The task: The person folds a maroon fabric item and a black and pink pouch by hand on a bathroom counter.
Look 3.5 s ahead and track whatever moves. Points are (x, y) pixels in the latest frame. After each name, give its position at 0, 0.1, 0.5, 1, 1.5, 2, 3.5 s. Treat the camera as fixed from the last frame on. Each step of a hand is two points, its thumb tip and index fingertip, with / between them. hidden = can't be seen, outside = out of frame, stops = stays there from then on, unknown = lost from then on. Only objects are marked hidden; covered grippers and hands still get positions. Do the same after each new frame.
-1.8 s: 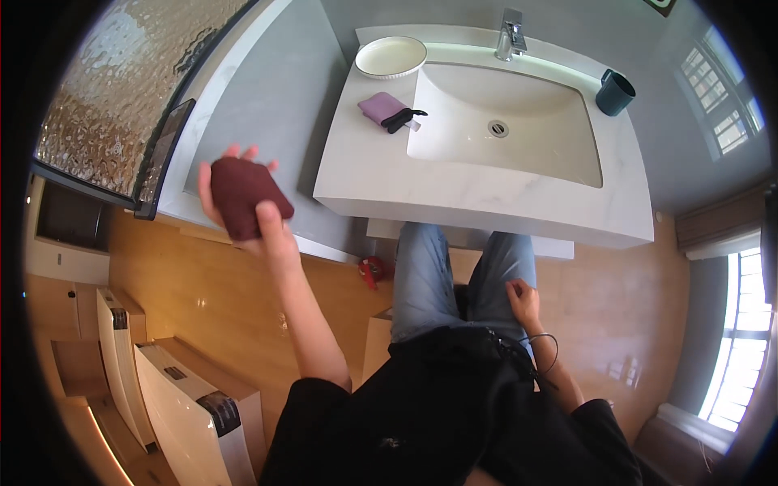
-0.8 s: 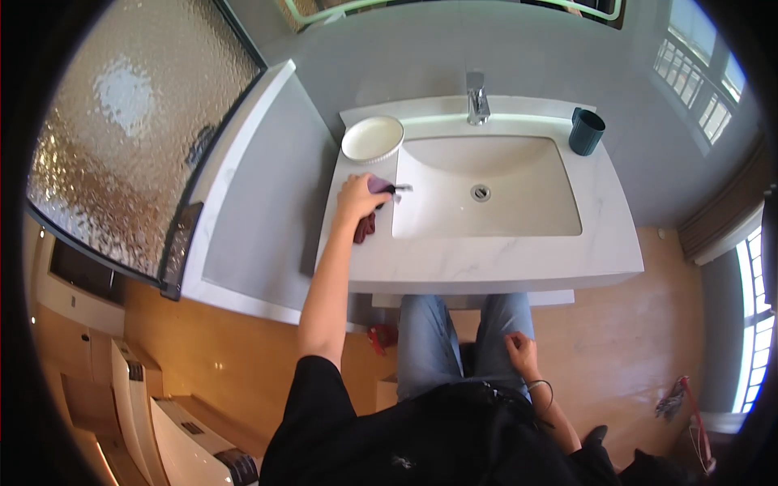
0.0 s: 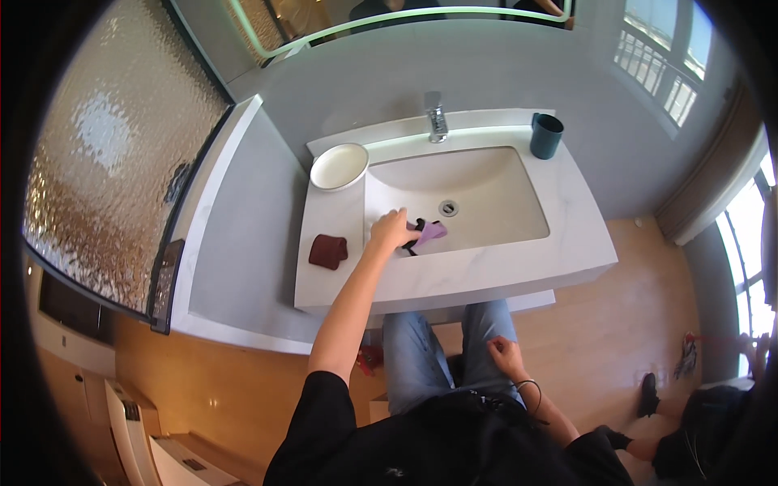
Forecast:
pink and dark gray cloth with black trim: (423, 233) (427, 231) (405, 196) (494, 275) (474, 289) (470, 238) (543, 120)
left hand: (420, 236)/(406, 228) (417, 242)/(406, 234) (396, 186)/(392, 182) (454, 260)/(463, 260) (423, 258)/(430, 242) (405, 207)/(408, 199) (479, 80)/(457, 66)
right hand: (489, 343)/(492, 343) (487, 344)/(490, 344) (488, 343)/(490, 344) (445, 304)/(453, 277) (515, 275)/(505, 277) (536, 223)/(519, 207) (613, 74)/(600, 80)

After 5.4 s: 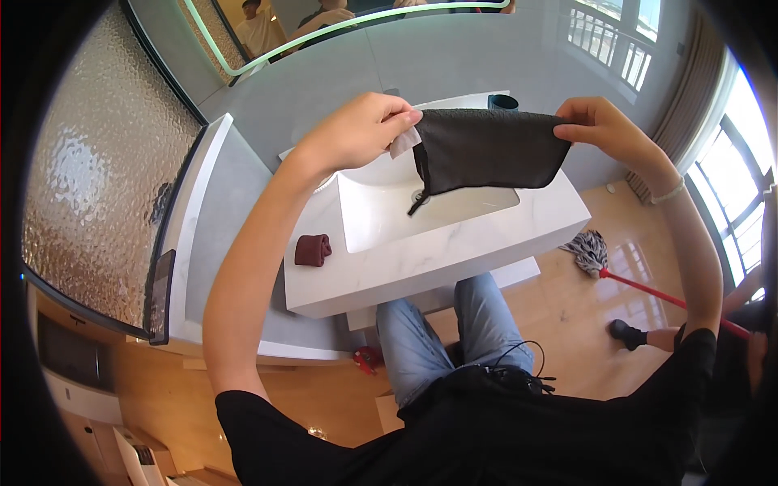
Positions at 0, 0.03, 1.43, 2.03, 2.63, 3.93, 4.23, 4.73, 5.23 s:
pink and dark gray cloth with black trim: (490, 148) (491, 147) (432, 245) (431, 245) stops
left hand: (417, 117)/(408, 134) (415, 116)/(408, 134) (413, 275)/(411, 267) (403, 277)/(404, 268) (401, 279)/(403, 270) (401, 259)/(397, 257) (401, 245)/(395, 244) (404, 255)/(400, 246) (405, 253)/(397, 248)
right hand: (558, 134)/(557, 132) (557, 132)/(557, 131) (474, 239)/(470, 233) (470, 255)/(470, 250) (476, 266)/(472, 258) (469, 238)/(467, 234) (460, 227)/(460, 225) stops

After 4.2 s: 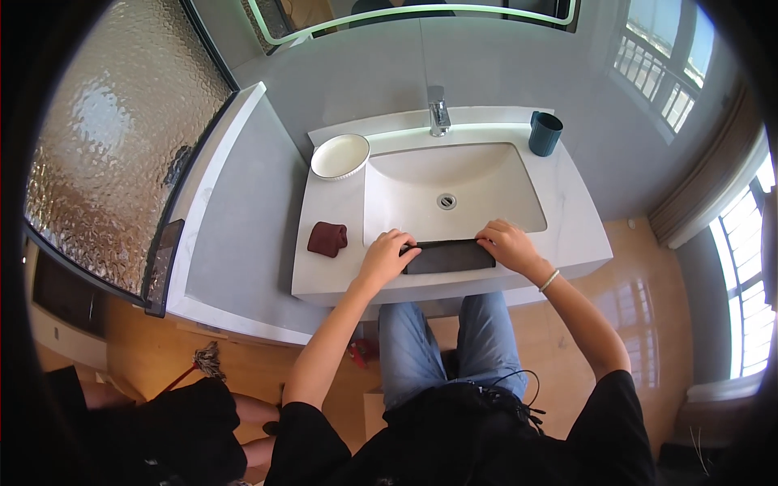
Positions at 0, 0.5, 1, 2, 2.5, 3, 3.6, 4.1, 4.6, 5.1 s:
pink and dark gray cloth with black trim: (449, 256) (448, 261) (447, 260) (417, 268) (429, 263) (428, 263) (426, 266) (421, 267) (441, 262) (444, 257)
left hand: (417, 249)/(411, 246) (418, 259)/(416, 250) (420, 258)/(413, 250) (414, 255)/(409, 257) (414, 261)/(412, 253) (413, 253)/(410, 244) (416, 266)/(411, 251) (397, 262)/(397, 257) (411, 263)/(399, 257) (435, 250)/(416, 232)
right hand: (481, 242)/(481, 239) (480, 249)/(481, 239) (479, 244)/(483, 235) (418, 254)/(424, 237) (439, 269)/(439, 258) (431, 286)/(425, 270) (452, 288)/(446, 263) (427, 281)/(429, 269) (476, 250)/(489, 230) (454, 265)/(450, 237)

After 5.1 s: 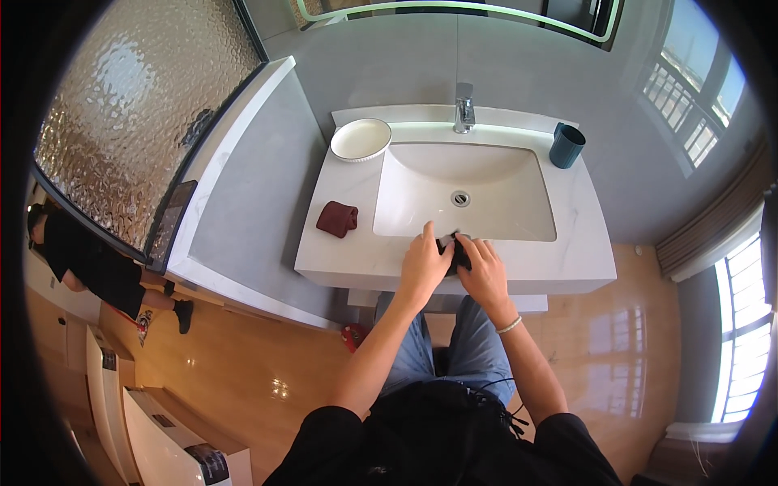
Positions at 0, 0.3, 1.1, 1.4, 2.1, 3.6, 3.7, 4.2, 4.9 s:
pink and dark gray cloth with black trim: (453, 254) (449, 257) (454, 258) (434, 270) (455, 320) (436, 287) (441, 286) (481, 287) (494, 280)
left hand: (445, 246)/(429, 225) (440, 263)/(438, 245) (439, 279)/(447, 263) (413, 255)/(418, 237) (444, 351)/(461, 256) (418, 266)/(432, 258) (426, 268)/(436, 256) (464, 296)/(453, 261) (488, 270)/(488, 258)
right hand: (462, 264)/(462, 235) (461, 272)/(462, 255) (467, 270)/(455, 249) (452, 279)/(440, 252) (466, 325)/(465, 285) (467, 294)/(462, 277) (471, 296)/(470, 271) (497, 288)/(503, 255) (512, 266)/(497, 236)

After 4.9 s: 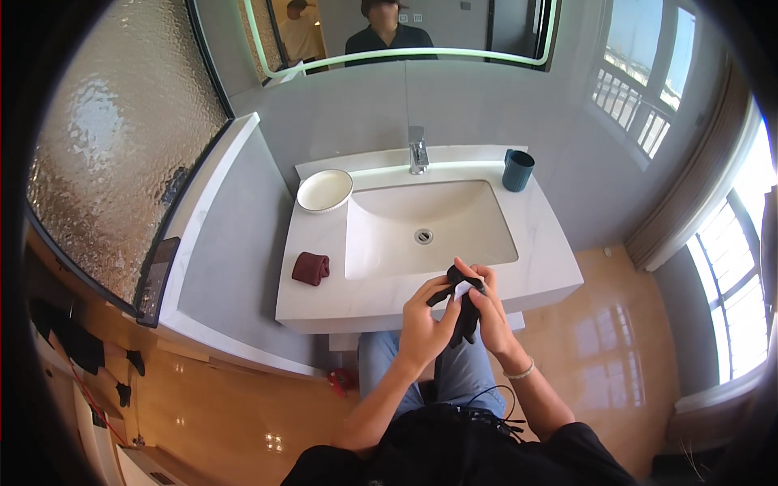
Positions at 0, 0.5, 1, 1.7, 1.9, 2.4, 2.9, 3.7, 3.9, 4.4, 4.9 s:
pink and dark gray cloth with black trim: (463, 304) (483, 275) (449, 276) (432, 283) (427, 276) (439, 289) (438, 309) (434, 298) stops
left hand: (456, 296)/(455, 286) (466, 283)/(461, 264) (449, 278)/(452, 276) (383, 253)/(377, 258) (379, 243)/(373, 249) (376, 305)/(373, 299) (385, 320)/(382, 315) (380, 283)/(378, 277) (382, 281)/(375, 276) (378, 312)/(385, 326) (401, 306)/(403, 293)
right hand: (477, 288)/(461, 264) (512, 232)/(485, 233) (457, 288)/(461, 286) (492, 257)/(493, 250) (492, 242)/(493, 237) (515, 296)/(512, 289) (513, 313)/(507, 305) (492, 284)/(492, 274) (487, 283)/(492, 275) (488, 314)/(480, 322) (456, 305)/(462, 300)

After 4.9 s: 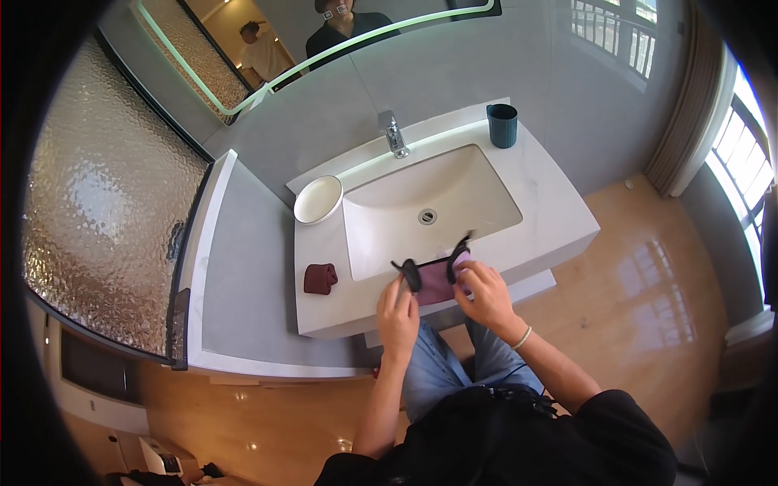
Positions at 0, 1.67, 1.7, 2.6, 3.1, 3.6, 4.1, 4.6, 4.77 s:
pink and dark gray cloth with black trim: (436, 278) (453, 272) (452, 275) (448, 283) (448, 279) (395, 281) (211, 150) (200, 222) (200, 222)
left hand: (410, 296)/(408, 284) (441, 278)/(442, 265) (442, 276)/(444, 263) (443, 289)/(434, 280) (451, 272)/(441, 264) (382, 286)/(372, 277) (428, 357)/(434, 354) (441, 364)/(444, 362) (440, 365)/(444, 362)
right hand: (463, 284)/(467, 278) (464, 286)/(453, 276) (464, 286)/(454, 276) (467, 292)/(466, 274) (461, 279)/(470, 255) (408, 274)/(399, 259) (208, 155)/(201, 144) (216, 200)/(209, 188) (217, 214)/(202, 208)

